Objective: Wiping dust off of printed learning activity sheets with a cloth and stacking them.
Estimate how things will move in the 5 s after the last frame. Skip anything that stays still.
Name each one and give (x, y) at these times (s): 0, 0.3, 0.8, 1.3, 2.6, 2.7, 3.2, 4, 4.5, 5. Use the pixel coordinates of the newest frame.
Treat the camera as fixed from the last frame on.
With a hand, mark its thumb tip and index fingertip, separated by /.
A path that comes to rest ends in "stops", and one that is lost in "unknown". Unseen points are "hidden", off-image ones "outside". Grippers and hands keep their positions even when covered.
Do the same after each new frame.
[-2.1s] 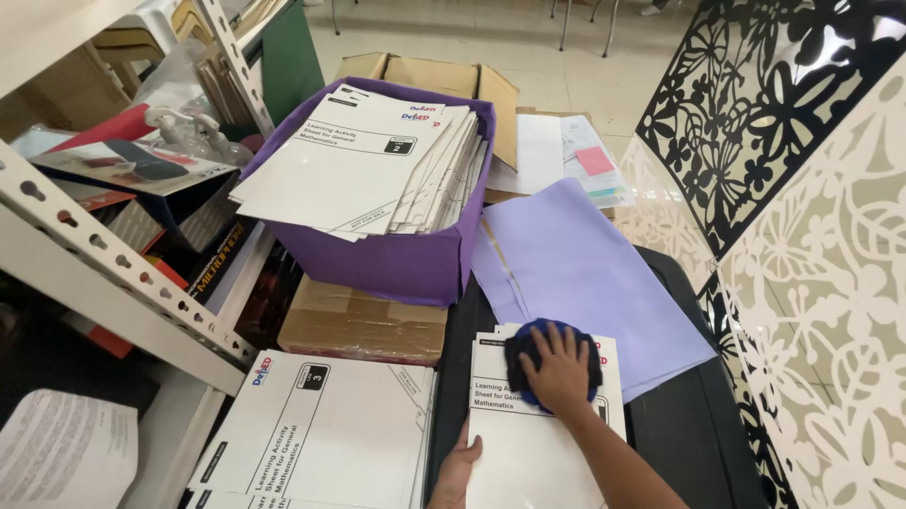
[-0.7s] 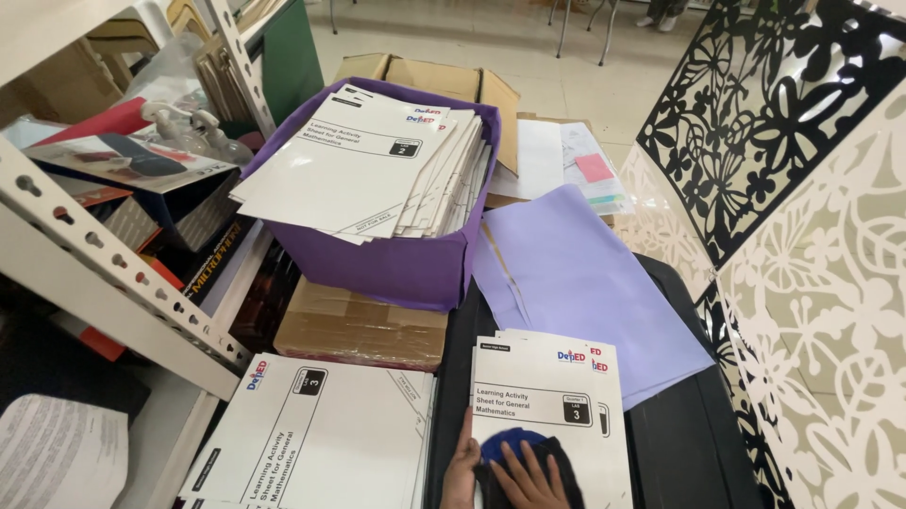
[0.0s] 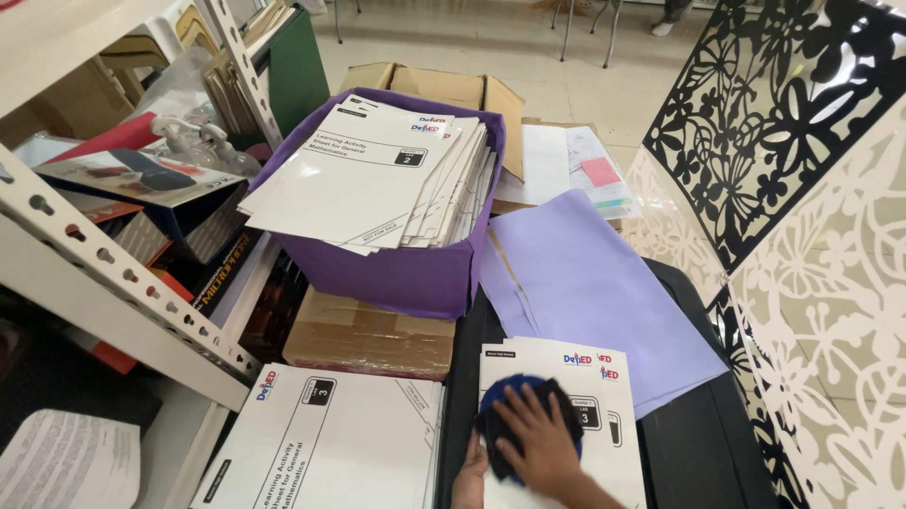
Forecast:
blue and black cloth: (528, 424) (556, 376) (563, 395) (497, 440) (488, 473) (517, 460) (521, 459) (496, 430) (514, 390) (541, 380)
white learning activity sheet: (546, 445) (546, 449) (547, 446) (538, 445) (528, 450) (526, 446) (524, 434) (537, 412) (523, 400) (565, 375)
left hand: (480, 446)/(478, 419) (484, 449)/(481, 423) (494, 484)/(488, 420) (459, 454)/(472, 431) (428, 441)/(448, 446) (431, 442)/(449, 443) (441, 442)/(452, 437) (503, 466)/(494, 421) (511, 433)/(503, 389) (529, 429)/(525, 380)
right hand: (497, 444)/(494, 402) (522, 373)/(538, 342) (529, 405)/(532, 366) (474, 469)/(465, 431) (459, 498)/(445, 475) (488, 492)/(480, 454) (482, 489)/(494, 440) (514, 426)/(484, 396) (511, 416)/(501, 355) (502, 419)/(517, 349)

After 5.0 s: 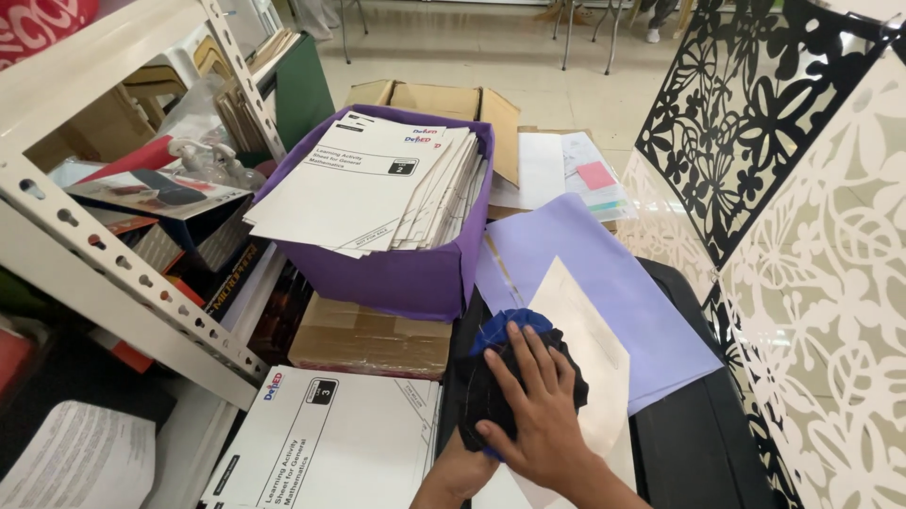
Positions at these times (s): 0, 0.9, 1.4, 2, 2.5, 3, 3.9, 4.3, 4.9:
blue and black cloth: (521, 376) (526, 417) (542, 402) (581, 395) (597, 379) (567, 361) (586, 358) (589, 362) (601, 358)
white learning activity sheet: (555, 375) (549, 407) (551, 409) (554, 413) (554, 413) (550, 426) (324, 454) (360, 463) (349, 449)
left hand: (519, 427)/(516, 380) (490, 435)/(492, 412) (492, 429)/(493, 411) (495, 429)/(494, 412) (497, 430)/(496, 414) (491, 436)/(495, 421) outside/(193, 488) (268, 478)/(206, 488) (481, 434)/(469, 410)
right hand: (485, 414)/(499, 346) (492, 452)/(497, 404) (512, 430)/(526, 389) (549, 394)/(565, 372) (559, 380)/(573, 354) (536, 368)/(542, 340) (557, 363)/(563, 338) (560, 364)/(566, 339) (577, 359)/(578, 342)

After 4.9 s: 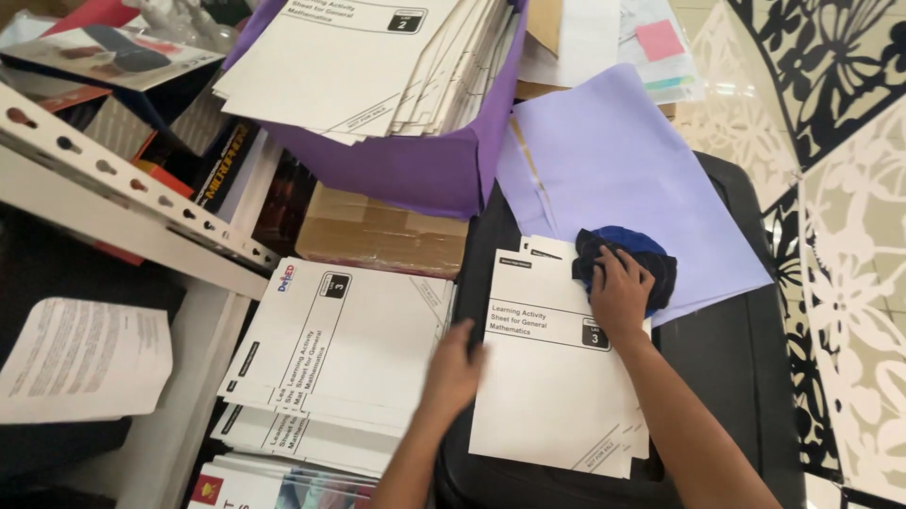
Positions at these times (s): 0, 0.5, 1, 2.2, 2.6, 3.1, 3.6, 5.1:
blue and black cloth: (624, 269) (626, 268) (628, 268) (603, 304) (558, 370) (532, 338) (520, 333) (549, 342)
left hand: (485, 345)/(474, 320) (511, 359)/(494, 314) (502, 341)/(496, 341) (506, 345)/(540, 349) (497, 345)/(522, 342) (513, 362)/(525, 345) (462, 327)/(517, 332) (466, 361)/(467, 363)
right hand: (596, 269)/(601, 250) (602, 266)/(604, 255) (602, 268)/(610, 253) (554, 296)/(573, 264) (521, 404)/(509, 361) (496, 345)/(482, 323) (476, 345)/(478, 309) (500, 362)/(504, 320)

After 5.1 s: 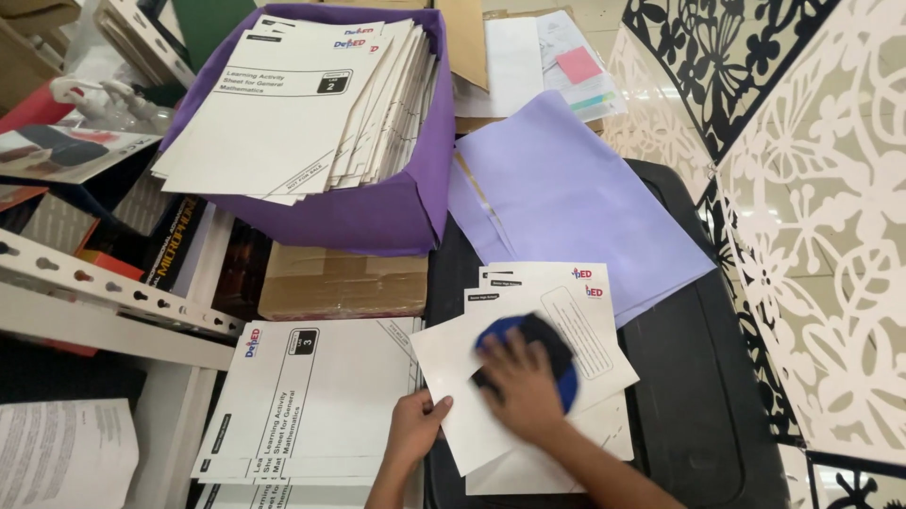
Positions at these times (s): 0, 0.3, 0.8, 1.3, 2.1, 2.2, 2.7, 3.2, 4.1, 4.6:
blue and black cloth: (527, 363) (586, 346) (542, 298) (571, 299) (572, 302) (572, 299) (580, 301) (515, 349) (570, 424) (484, 363)
white learning activity sheet: (524, 376) (519, 378) (509, 378) (349, 427) (322, 395) (325, 394) (317, 395) stops
white learning activity sheet: hidden hidden hidden (534, 388) (534, 388) (534, 388) (534, 388) (538, 383) (541, 366) (539, 377)
left hand: (449, 398)/(452, 399) (452, 399)/(445, 385) (438, 398)/(437, 385) (231, 385)/(211, 359) (242, 440)/(174, 476) (279, 424)/(199, 468) (510, 383)/(467, 357) (468, 373)/(473, 353) (495, 388)/(487, 351) (467, 395)/(477, 385)
right hand: (483, 393)/(479, 350) (535, 347)/(549, 310) (501, 304)/(504, 275) (529, 298)/(535, 268) (531, 300)/(536, 271) (530, 299)/(536, 269) (540, 299)/(543, 271) (488, 349)/(483, 327) (539, 456)/(533, 402) (455, 398)/(452, 352)

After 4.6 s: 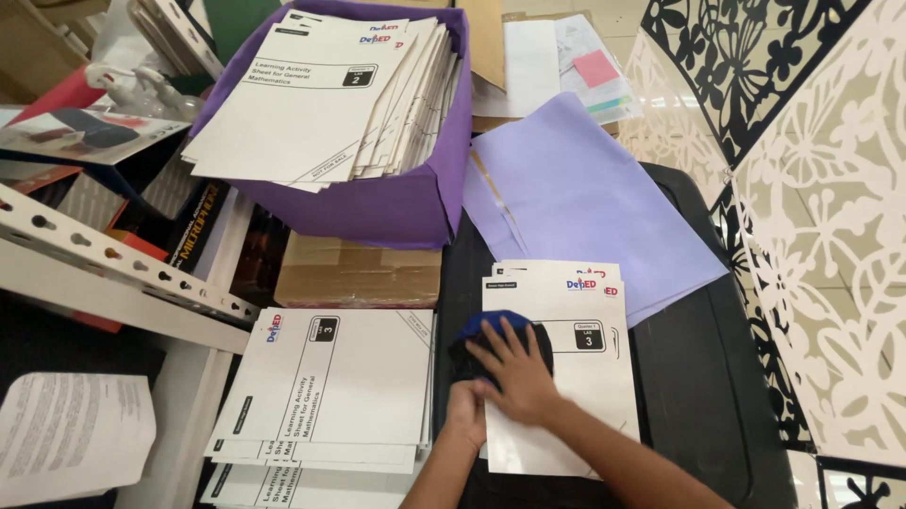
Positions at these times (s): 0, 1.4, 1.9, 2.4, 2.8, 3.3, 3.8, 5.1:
blue and black cloth: (501, 353) (516, 347) (524, 316) (593, 313) (569, 355) (602, 335) stops
white learning activity sheet: (552, 372) (551, 352) (556, 350) (553, 347) (522, 342) (362, 384) (347, 397) (349, 381)
left hand: (480, 386)/(490, 377) (469, 362)/(466, 369) (477, 363)/(473, 369) (471, 359)/(470, 361) (450, 362)/(448, 353) (259, 370)/(266, 357) (259, 421)/(225, 418) (515, 373)/(501, 343)
right hand: (472, 386)/(470, 342) (480, 365)/(488, 331) (487, 328)/(495, 291) (555, 308)/(575, 277) (532, 362)/(540, 322) (566, 334)/(578, 301) (566, 340)/(579, 307) (569, 335)/(586, 305)

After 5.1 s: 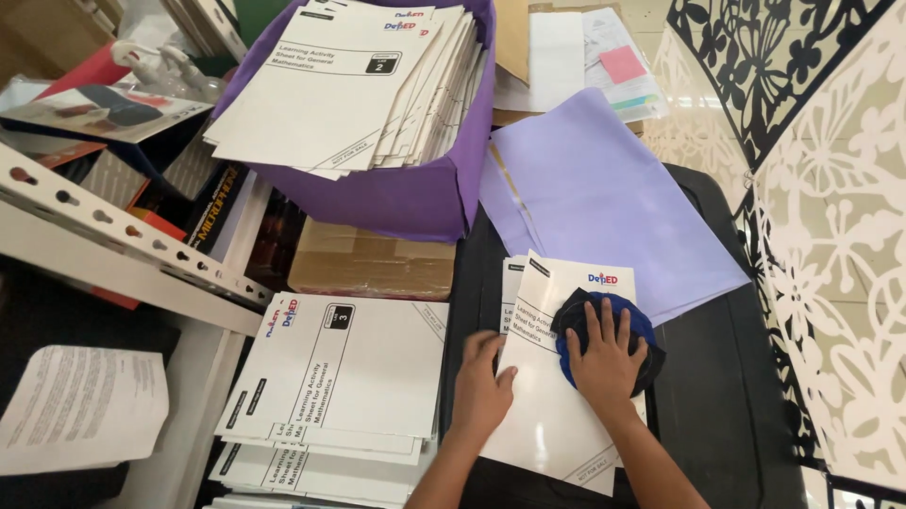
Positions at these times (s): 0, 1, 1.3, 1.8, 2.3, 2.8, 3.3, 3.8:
blue and black cloth: (607, 341) (539, 378) (621, 350) (538, 403) (710, 276) (508, 381) (564, 304) (519, 308)
white learning activity sheet: (563, 370) (568, 367) (564, 367) (563, 361) (565, 307) (548, 351) (549, 352) (557, 350)
left hand: (514, 370)/(502, 339) (500, 373)/(502, 345) (501, 371)/(505, 340) (485, 359)/(494, 335) (481, 332)/(476, 322) (469, 355)/(465, 356) (478, 357)/(473, 367) (472, 352)/(468, 370)
right hand: (571, 334)/(590, 305) (502, 398)/(509, 355) (580, 356)/(600, 317) (503, 459)/(509, 391) (668, 299)/(679, 298) (476, 394)/(481, 373) (528, 294)/(557, 265) (482, 317)/(489, 284)

